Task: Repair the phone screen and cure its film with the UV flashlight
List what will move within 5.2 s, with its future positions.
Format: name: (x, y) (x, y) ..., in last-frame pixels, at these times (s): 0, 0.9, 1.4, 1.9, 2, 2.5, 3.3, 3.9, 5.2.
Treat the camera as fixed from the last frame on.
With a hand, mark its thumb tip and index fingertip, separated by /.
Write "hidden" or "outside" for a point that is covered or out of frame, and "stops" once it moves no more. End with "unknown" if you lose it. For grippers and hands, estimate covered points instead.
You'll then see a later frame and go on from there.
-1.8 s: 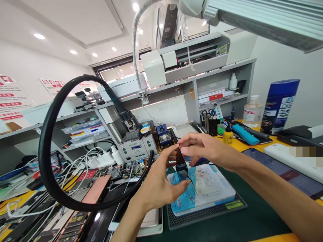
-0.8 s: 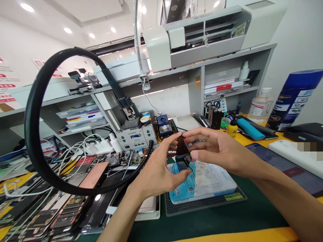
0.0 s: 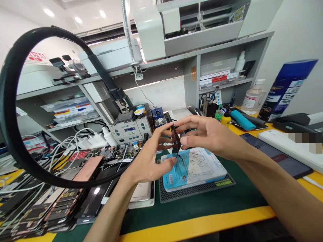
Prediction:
dark tinted screen film: (176, 143) (177, 141) (177, 141) (177, 142) (177, 141) (177, 141) (175, 142) (174, 143) (174, 150)
left hand: (176, 159)/(175, 125) (181, 151)/(174, 125) (181, 151)/(174, 125) (179, 150)/(173, 125) (178, 150)/(172, 125) (177, 149)/(172, 125) (175, 151)/(170, 125) (175, 154)/(168, 124) (177, 155)/(164, 125)
right hand: (179, 141)/(174, 128) (181, 141)/(175, 127) (182, 141)/(175, 127) (183, 138)/(171, 122) (184, 139)/(171, 123) (180, 144)/(168, 126) (180, 145)/(174, 125) (181, 145)/(175, 124) (175, 150)/(172, 125)

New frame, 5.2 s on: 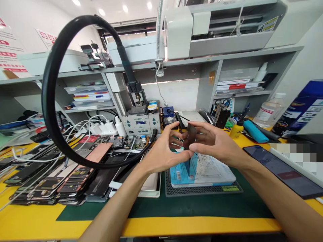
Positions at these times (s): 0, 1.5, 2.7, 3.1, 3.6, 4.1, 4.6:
dark tinted screen film: (189, 148) (183, 148) (159, 128) (151, 123) (149, 124) (146, 124) (140, 122)
silver reflective phone display panel: (192, 141) hidden (205, 132) (201, 129) (194, 139) (186, 149) (175, 167)
left hand: (193, 152)/(180, 123) (185, 143)/(184, 129) (159, 134)/(151, 107) (150, 131)/(141, 104) (167, 136)/(156, 109) (144, 127)/(143, 107) (131, 116)/(144, 107)
right hand: (191, 147)/(188, 124) (193, 138)/(190, 123) (214, 132)/(216, 105) (218, 126)/(213, 108) (206, 123)/(197, 122) (199, 128)/(189, 131) (185, 141)/(169, 155)

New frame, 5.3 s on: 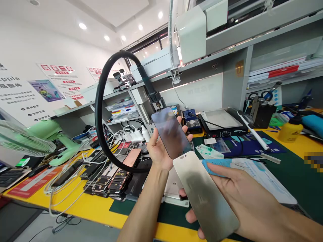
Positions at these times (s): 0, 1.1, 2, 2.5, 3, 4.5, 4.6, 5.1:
dark tinted screen film: (171, 133) (176, 133) (173, 133) (170, 137) (169, 138) (166, 136) (168, 134) (185, 127)
silver reflective phone display panel: (204, 195) (207, 192) (207, 193) (204, 194) (203, 195) (204, 194) (205, 190) (211, 178)
left hand: (156, 126)/(177, 119) (161, 128)/(179, 120) (157, 127)/(180, 121) (151, 127)/(180, 127) (150, 127)/(177, 128) (146, 126)/(171, 120) (149, 125)/(169, 118) (171, 133)/(183, 129)
right hand: (207, 164)/(185, 180) (203, 164)/(188, 184) (205, 165)/(186, 182) (203, 169)/(185, 191) (202, 170)/(184, 191) (206, 167)/(187, 192) (205, 165)/(186, 188) (208, 153)/(191, 163)

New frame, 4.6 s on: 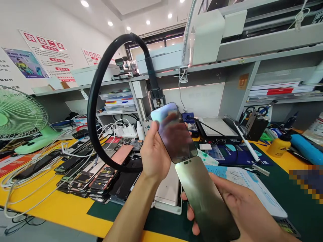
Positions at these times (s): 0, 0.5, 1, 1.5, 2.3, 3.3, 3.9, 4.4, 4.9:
dark tinted screen film: (174, 133) (194, 128) (231, 166) (239, 158) (264, 169) (290, 174) (305, 151) outside hidden
silver reflective phone display panel: (205, 198) (211, 185) (229, 168) (238, 158) hidden hidden (249, 153) (251, 153) (258, 155)
left hand: (154, 121)/(177, 116) (178, 132)/(190, 130) (200, 168)/(220, 159) (226, 170)/(221, 173) (243, 184)/(305, 200) (290, 225)/outside (249, 126)/outside unknown
right hand: (206, 171)/(185, 195) (210, 158)/(191, 168) (225, 146)/(208, 146) (241, 136)/(224, 137) (261, 138)/(234, 138) (253, 139)/(232, 143) (256, 137)/(237, 138) (263, 138)/(240, 135) (270, 137)/(248, 141)

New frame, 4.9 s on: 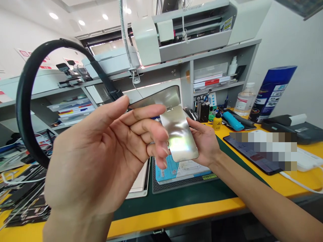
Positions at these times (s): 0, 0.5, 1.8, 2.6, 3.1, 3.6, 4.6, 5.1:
dark tinted screen film: (157, 98) (156, 98) (181, 124) (186, 132) (186, 131) (186, 131) (176, 148) (163, 157)
silver reflective phone display panel: (178, 133) (181, 132) hidden hidden (184, 124) (185, 128) hidden hidden
left hand: (125, 105)/(167, 112) (124, 99)/(163, 113) (156, 142)/(195, 143) (183, 160)/(192, 173) (185, 160)/(193, 167) (191, 174)/(190, 172) (165, 161)/(194, 161) (148, 175)/(175, 163)

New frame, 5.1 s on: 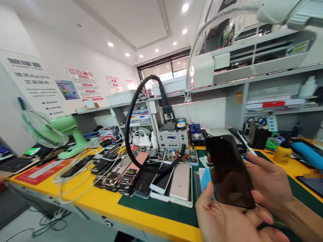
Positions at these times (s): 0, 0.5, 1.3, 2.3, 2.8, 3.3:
dark tinted screen film: (228, 171) (222, 173) (203, 185) (212, 184) (212, 184) (212, 187)
silver reflective phone display panel: hidden hidden (243, 180) (250, 187) (247, 188) hidden
left hand: (212, 183)/(244, 180) (201, 180)/(232, 174) (193, 190)/(211, 189) (202, 184)/(220, 186) (205, 186)/(229, 193) (211, 201)/(236, 212)
right hand: (241, 151)/(217, 156) (228, 150)/(210, 155) (239, 160)/(227, 158) (243, 168)/(239, 169) (239, 168)/(232, 173) unknown

